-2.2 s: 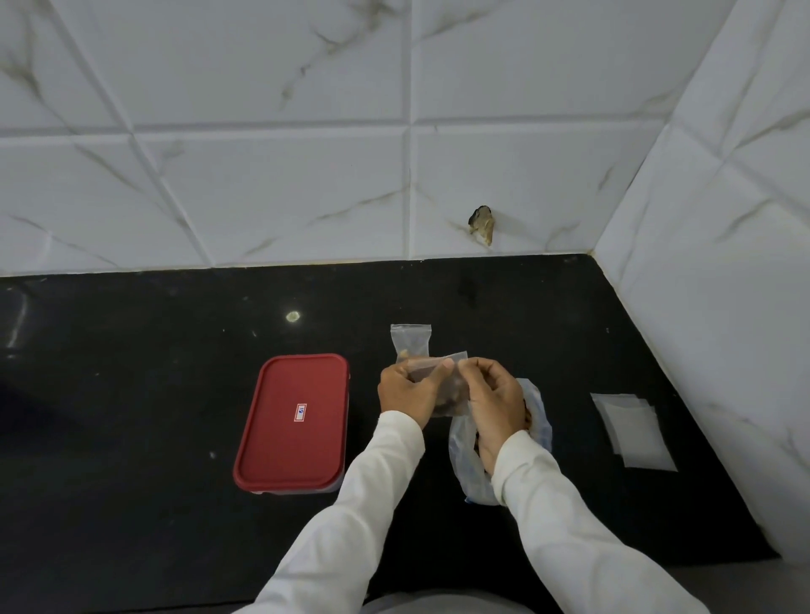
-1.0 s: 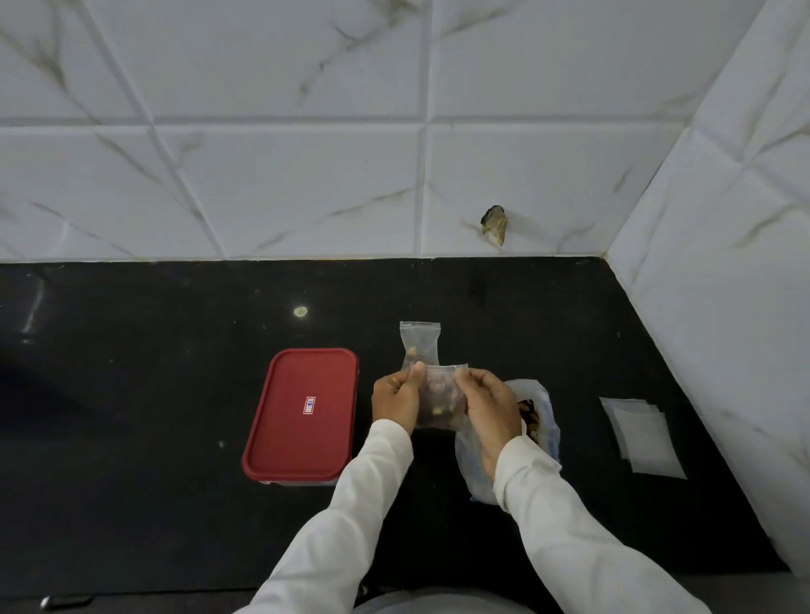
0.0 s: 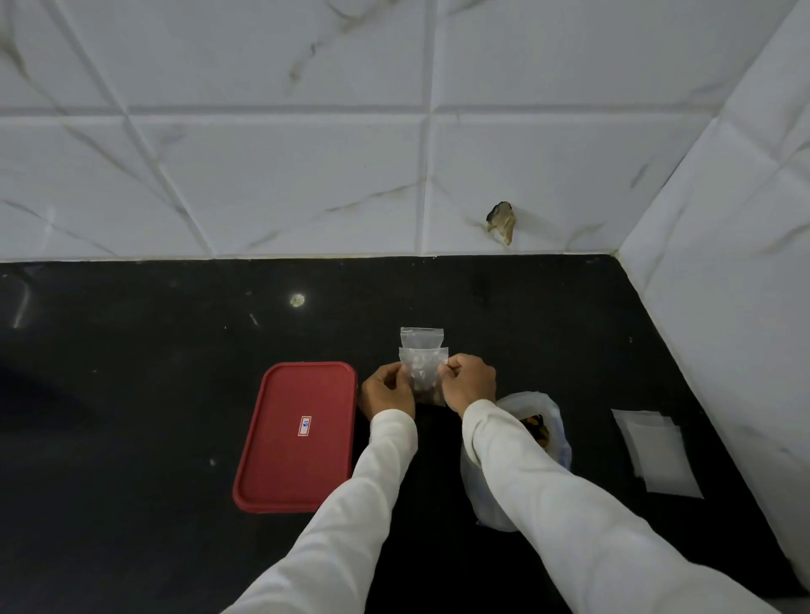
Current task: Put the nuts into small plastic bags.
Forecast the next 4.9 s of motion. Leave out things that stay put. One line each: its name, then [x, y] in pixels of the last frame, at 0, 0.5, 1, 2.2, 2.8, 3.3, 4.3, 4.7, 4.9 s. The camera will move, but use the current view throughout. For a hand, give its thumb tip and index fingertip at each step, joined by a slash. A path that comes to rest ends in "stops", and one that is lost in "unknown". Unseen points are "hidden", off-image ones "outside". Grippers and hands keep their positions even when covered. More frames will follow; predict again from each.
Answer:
small clear zip bag: [666, 460] [666, 460] [666, 460] [672, 451] [514, 403] [441, 405] [433, 400] [452, 417] [451, 423]
left hand: [403, 373]/[407, 367] [404, 372]/[403, 363] [577, 379]/[584, 368] [656, 445]/[652, 430] [515, 388]/[522, 405] [432, 400]/[439, 403] [446, 417]/[450, 421] [430, 415]/[434, 415] [449, 407]/[438, 407]
right hand: [445, 366]/[442, 370] [450, 357]/[450, 355] [603, 394]/[594, 390] [697, 456]/[697, 453] [528, 439]/[536, 420] [462, 432]/[456, 420] [458, 408]/[455, 416] [470, 419]/[465, 423] [459, 422]/[460, 426]

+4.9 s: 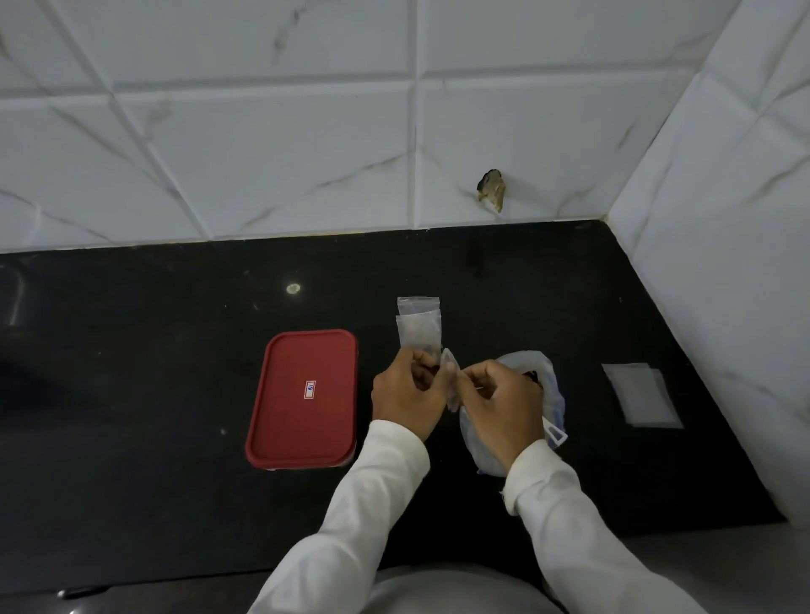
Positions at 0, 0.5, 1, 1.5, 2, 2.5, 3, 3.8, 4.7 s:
small clear zip bag: [449, 379] [455, 382] [458, 363] [453, 379] [446, 384] [453, 396] [462, 398] [465, 405] [450, 391]
white plastic measuring spoon: [551, 429] hidden hidden hidden [531, 406] [523, 402] [512, 403] [496, 418] [494, 384]
left hand: [447, 363]/[436, 363] [450, 369]/[445, 348] [420, 340]/[438, 333] [439, 349]/[473, 358] [441, 364]/[467, 373] [448, 378]/[473, 389] [451, 376]/[474, 389] [451, 379]/[472, 392] [440, 373]/[459, 378]
right hand: [457, 376]/[457, 380] [457, 385]/[469, 353] [468, 358]/[469, 348] [454, 371]/[459, 365] [531, 417]/[537, 405] [528, 413]/[524, 410] [521, 442]/[523, 419] [510, 427]/[499, 434] [508, 397]/[498, 383]

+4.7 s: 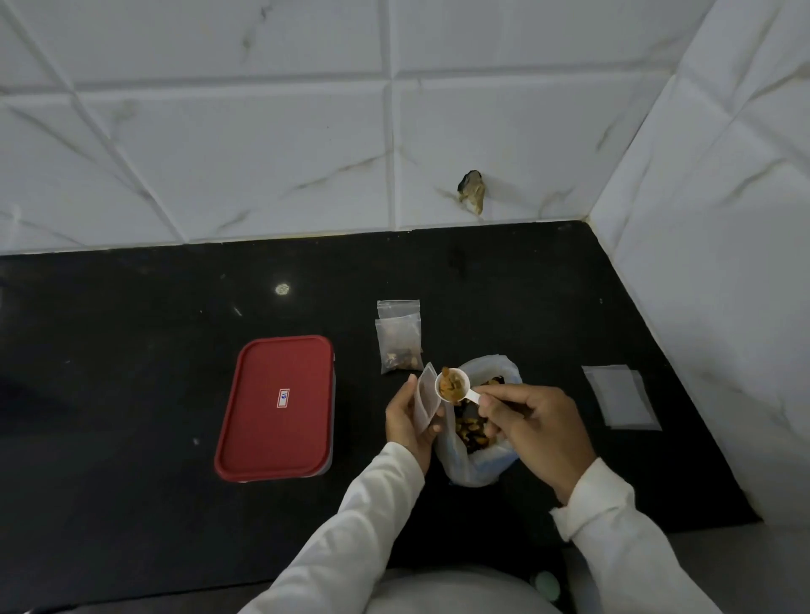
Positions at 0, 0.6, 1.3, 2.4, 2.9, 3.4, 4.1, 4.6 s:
white plastic measuring spoon: [466, 392] [457, 402] [446, 386] [475, 428] [481, 428] [501, 397] [447, 390] [470, 380]
right hand: [483, 405]/[471, 391] [467, 408]/[460, 402] [482, 421]/[461, 403] [495, 439]/[481, 431] [497, 428]/[482, 425] [522, 402]/[509, 394] [490, 429]/[459, 398] [515, 412]/[487, 381]

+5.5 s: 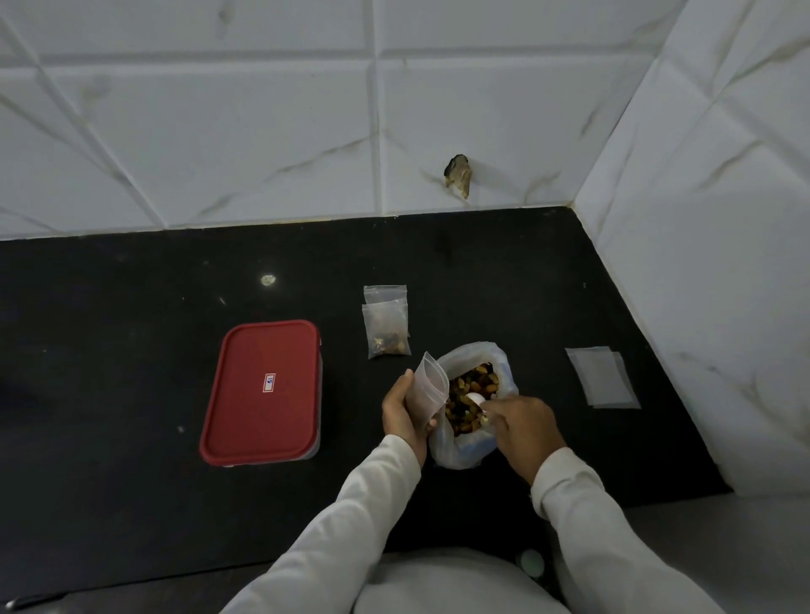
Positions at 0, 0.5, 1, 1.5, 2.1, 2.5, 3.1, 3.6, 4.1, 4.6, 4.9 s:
small clear zip bag: [427, 390] [425, 390] [423, 387] [421, 389] [421, 391] [424, 389] [422, 385] [416, 381] [419, 371] [432, 378] [431, 382]
white plastic measuring spoon: [480, 404] [467, 402] [485, 384] [457, 377] [438, 381] [443, 378] [493, 384] [478, 404] [465, 407] stops
left hand: [414, 373]/[431, 379] [412, 374]/[428, 377] [411, 371]/[424, 372] [412, 371]/[423, 373] [411, 371]/[424, 373] [411, 368]/[428, 371] [405, 369]/[423, 369] [400, 364]/[415, 360] [411, 362]/[413, 362] [425, 356]/[428, 352] [427, 352]/[429, 351]
right hand: [501, 412]/[484, 406] [479, 404]/[466, 399] [500, 392]/[489, 382] [473, 381]/[463, 372] [467, 401]/[441, 379] [458, 403]/[460, 401] [506, 392]/[500, 382] [487, 401]/[483, 392] [436, 384]/[439, 370] [452, 350]/[452, 336] [439, 351]/[438, 358]

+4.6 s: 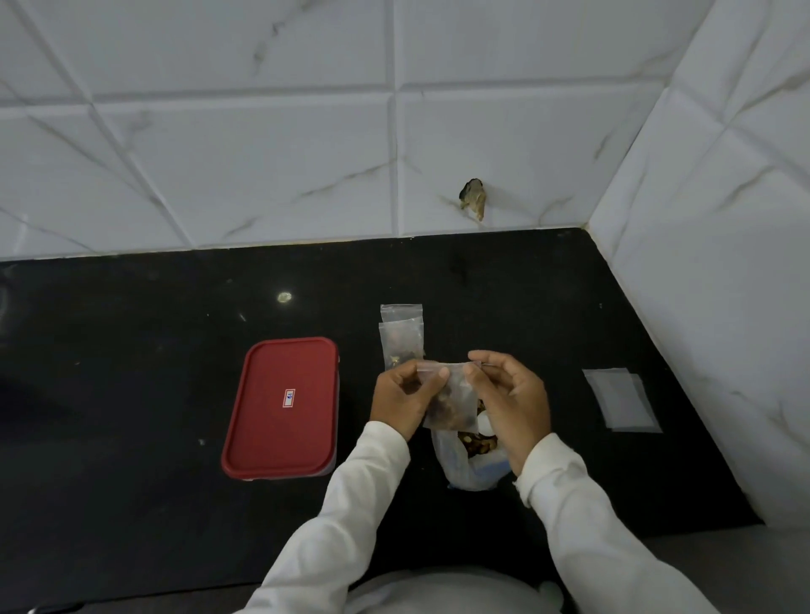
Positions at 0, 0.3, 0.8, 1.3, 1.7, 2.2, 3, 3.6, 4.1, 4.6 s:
small clear zip bag: [449, 396] [448, 400] [450, 397] [446, 400] [445, 401] [442, 396] [437, 402] [431, 400] [413, 358] [407, 355]
left hand: [442, 374]/[445, 371] [444, 370]/[445, 370] [441, 370]/[444, 376] [436, 375]/[437, 373] [436, 376]/[436, 378] [420, 375]/[429, 375] [436, 377]/[433, 376] [418, 374]/[428, 379] [393, 348]/[399, 352] [385, 353]/[387, 344]
right hand: [469, 369]/[469, 355] [456, 369]/[454, 377] [463, 368]/[459, 376] [467, 372]/[464, 375] [464, 373]/[462, 379] [461, 366]/[459, 373] [449, 376]/[453, 386] [450, 364]/[447, 373] [422, 346]/[426, 343] [425, 342]/[427, 347]

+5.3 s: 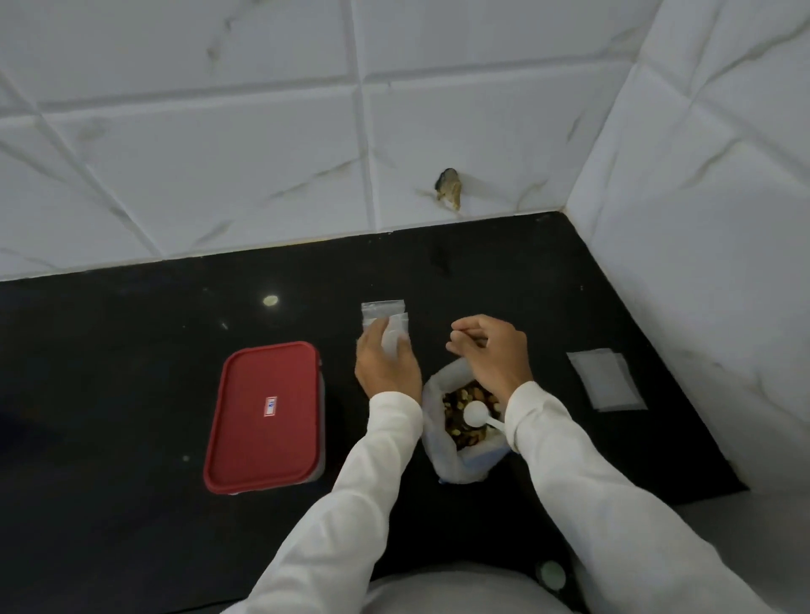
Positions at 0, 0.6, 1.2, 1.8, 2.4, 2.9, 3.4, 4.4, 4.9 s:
small clear zip bag: [394, 347] [380, 356] stops
small clear zip bag: [602, 379] [604, 373] [597, 373] [594, 330] [436, 365] [380, 377] [380, 397] [394, 393] [408, 392]
left hand: [400, 335]/[384, 316] [601, 386]/[593, 372] [596, 384]/[583, 372] [559, 334]/[561, 323] [420, 361]/[416, 360] [382, 367]/[382, 376] [378, 382]/[383, 383] [400, 397]/[395, 396] [406, 391]/[397, 376]
right hand: [457, 335]/[454, 324] [622, 382]/[626, 369] [609, 386]/[619, 368] [645, 356]/[643, 344] [458, 365]/[456, 363] [391, 390]/[384, 392] [382, 390]/[377, 384] [410, 390]/[408, 401] [421, 387]/[424, 392]

